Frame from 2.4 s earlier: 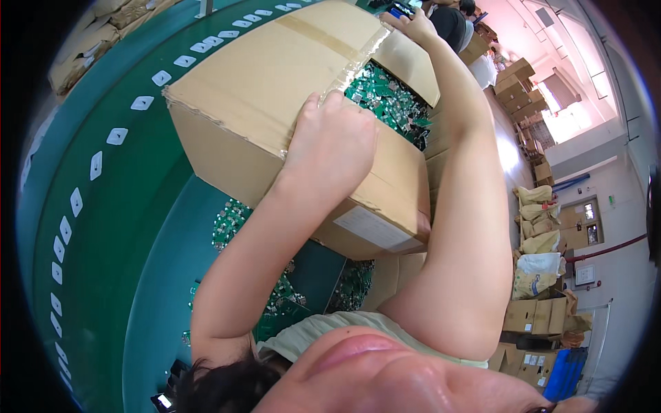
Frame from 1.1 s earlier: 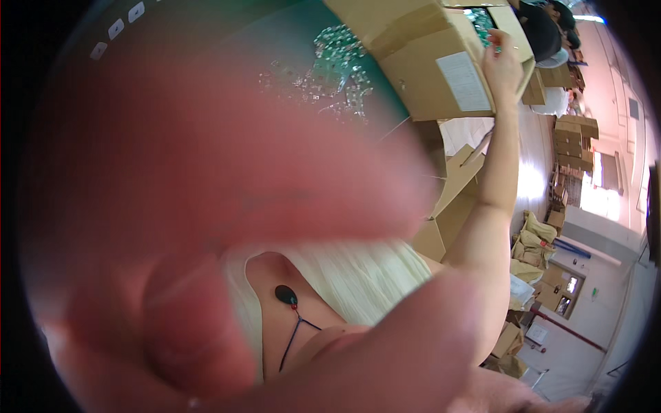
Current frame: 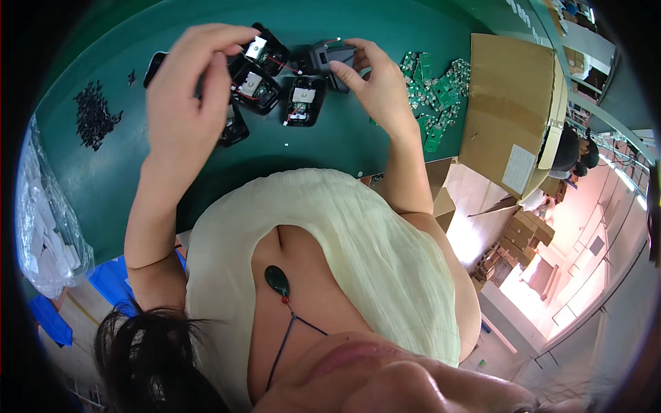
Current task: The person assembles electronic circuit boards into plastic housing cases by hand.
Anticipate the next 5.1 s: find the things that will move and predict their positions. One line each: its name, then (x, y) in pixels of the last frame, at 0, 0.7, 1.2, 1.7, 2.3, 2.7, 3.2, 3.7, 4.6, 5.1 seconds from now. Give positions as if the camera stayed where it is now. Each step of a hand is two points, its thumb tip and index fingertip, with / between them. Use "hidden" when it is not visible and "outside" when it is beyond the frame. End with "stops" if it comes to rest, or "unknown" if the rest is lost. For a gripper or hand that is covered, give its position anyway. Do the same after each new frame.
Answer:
black plastic housing: (333, 62) (360, 45) (368, 51) (302, 78) (327, 71) (307, 70) (321, 79) (309, 60) (296, 59) (308, 64)
green circuit board: hidden hidden hidden hidden (422, 62) (422, 54) (352, 59) (374, 64) (337, 65) (340, 57)
left hand: (219, 47)/(250, 27) (541, 252)/(577, 212) (381, 82)/(396, 34) (299, 104)/(319, 51) (312, 63)/(330, 47) (309, 59)/(323, 45) (326, 69)/(336, 57) (315, 52)/(313, 44) (314, 53)/(315, 39) (328, 61)/(325, 37)
right hand: (335, 67)/(352, 44) (362, 59)/(388, 36) (355, 76)/(392, 45) (337, 84)/(336, 77) (411, 57)/(425, 55) (436, 61)/(437, 58) (364, 70)/(371, 56) (389, 77)/(390, 70) (350, 79)/(356, 74) (339, 76)/(356, 69)

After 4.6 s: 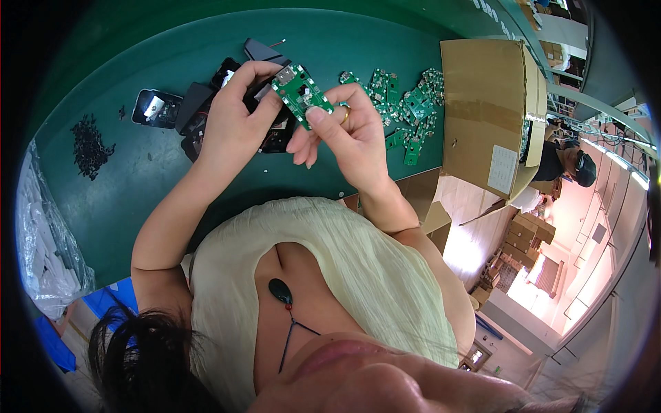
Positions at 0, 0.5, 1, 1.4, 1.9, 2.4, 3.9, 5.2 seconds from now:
black plastic housing: (266, 93) (277, 97) (267, 101) (269, 103) (270, 101) (256, 98) (246, 83) (248, 75)
green circuit board: (302, 95) (306, 87) (294, 94) (301, 101) (296, 99) (285, 89) (269, 66) (283, 59)
left hand: (281, 86)/(282, 72) (294, 93)/(291, 69) (288, 93)/(282, 79) (295, 101)/(288, 89) (289, 93)/(281, 76) (275, 87)/(266, 67) (265, 84)/(264, 62) (278, 72)/(281, 31)
right hand: (315, 107)/(321, 101) (307, 105)/(323, 95) (314, 97)/(329, 73) (318, 82)/(321, 73) (308, 80)/(312, 71) (312, 93)/(313, 81) (277, 106)/(288, 95) (297, 70)/(311, 68)

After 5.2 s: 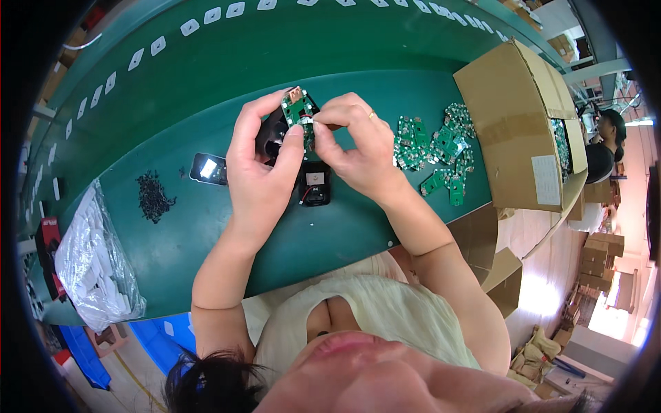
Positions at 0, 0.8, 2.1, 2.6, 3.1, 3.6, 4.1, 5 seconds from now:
black plastic housing: (275, 132) (297, 144) (296, 122) (300, 118) (308, 119) (316, 122) (312, 122) (296, 108)
green circuit board: (301, 117) (313, 120) (323, 115) (304, 139) (328, 120) (325, 122) (310, 122) (299, 106)
left hand: (298, 128)/(292, 94) (309, 133)/(313, 102) (296, 115)/(297, 99) (296, 116)/(299, 102) (307, 118)/(314, 95) (307, 124)/(312, 96) (304, 119)/(303, 97) (298, 112)/(278, 89)
right hand: (316, 125)/(324, 120) (324, 133)/(332, 129) (333, 120)/(335, 95) (312, 147)/(312, 134) (328, 123)/(337, 118) (326, 124)/(332, 122) (323, 127)/(332, 78) (297, 144)/(304, 95)

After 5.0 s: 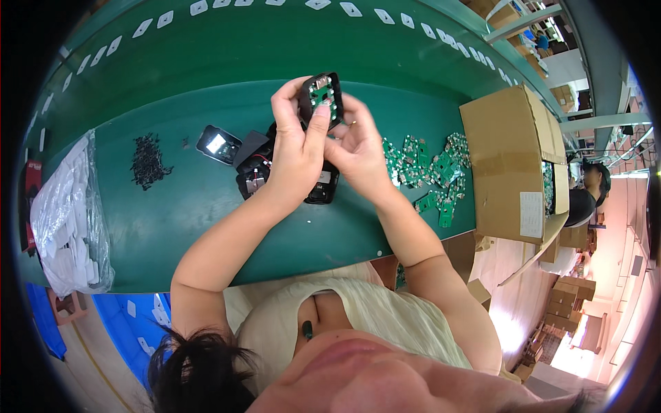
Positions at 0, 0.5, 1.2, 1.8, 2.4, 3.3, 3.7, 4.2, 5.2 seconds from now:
black plastic housing: (320, 101) (307, 79) (353, 60) (355, 35) (319, 29) (294, 37) (275, 33) (276, 28) (329, 44)
green circuit board: (323, 100) (308, 79) (349, 63) (348, 36) hidden hidden hidden hidden hidden
white cover plate: (318, 3) (318, 3) (305, 9) (298, 43) (300, 39) (291, 44) (284, 35) (277, 25) (330, 41)
left hand: (323, 105)/(308, 79) (306, 88)/(291, 59) (295, 6)/outside (289, 34)/(318, 32) (289, 31)/(299, 10) (263, 39)/(286, 27) (266, 38)/(285, 23) (272, 27)/(266, 22) (289, 298)/(309, 269)
right hand: (313, 137)/(329, 91) (334, 64)/(315, 62) (367, 55)/(354, 61) (360, 35)/(359, 31) (324, 36)/(328, 21) (297, 40)/(298, 28) (287, 41)/(289, 35) (297, 20)/(299, 17) (369, 236)/(361, 236)

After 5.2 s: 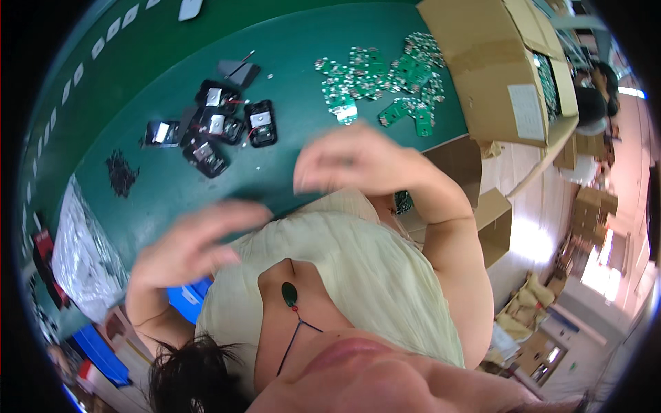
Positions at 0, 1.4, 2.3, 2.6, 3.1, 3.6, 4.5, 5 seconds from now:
black plastic housing: (239, 72) (215, 122) (221, 122) (229, 121) (219, 117) (219, 122) (242, 128) (250, 132)
green circuit board: hidden hidden (247, 71) (255, 92) (247, 93) (234, 111) (240, 119) (251, 123)
left hand: (238, 256)/(258, 220) (188, 117)/(222, 102) (202, 113)/(213, 97) (209, 113)/(220, 98) (202, 113)/(209, 104) (207, 116)/(214, 106) (241, 120)/(229, 103) (255, 128)/(242, 110)
right hand: (307, 171)/(303, 172) (297, 47)/(301, 34) (254, 77)/(249, 60) (253, 97)/(248, 83) (268, 93)/(269, 95) (255, 110)/(258, 108) (251, 118)/(249, 98) (258, 104)/(253, 95)

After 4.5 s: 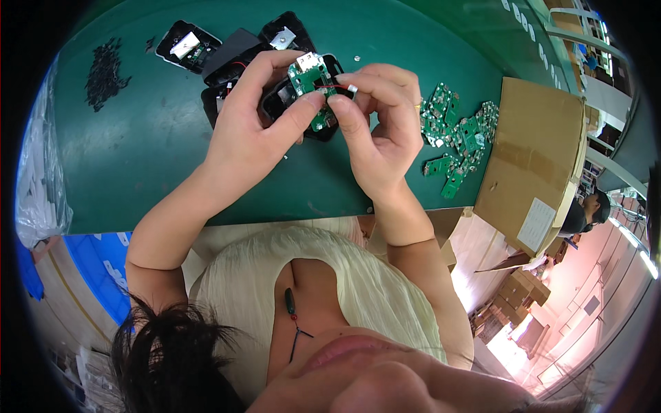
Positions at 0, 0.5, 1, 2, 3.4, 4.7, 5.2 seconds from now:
black plastic housing: (296, 96) (301, 106) (295, 97) (292, 93) (290, 78) (298, 74) (296, 82)
green circuit board: (315, 91) (324, 104) (313, 85) (314, 84) (314, 74) (297, 113) (292, 122)
left hand: (318, 95)/(308, 59) (324, 112)/(317, 79) (307, 99)/(304, 61) (308, 106)/(302, 54) (308, 97)/(297, 37) (290, 84)/(297, 55) (287, 88)/(295, 56)
right hand: (328, 99)/(349, 77) (350, 90)/(352, 76) (331, 111)/(331, 96) (330, 93)/(340, 84) (314, 98)/(341, 56) (313, 126)/(310, 111) (310, 137)/(303, 119)

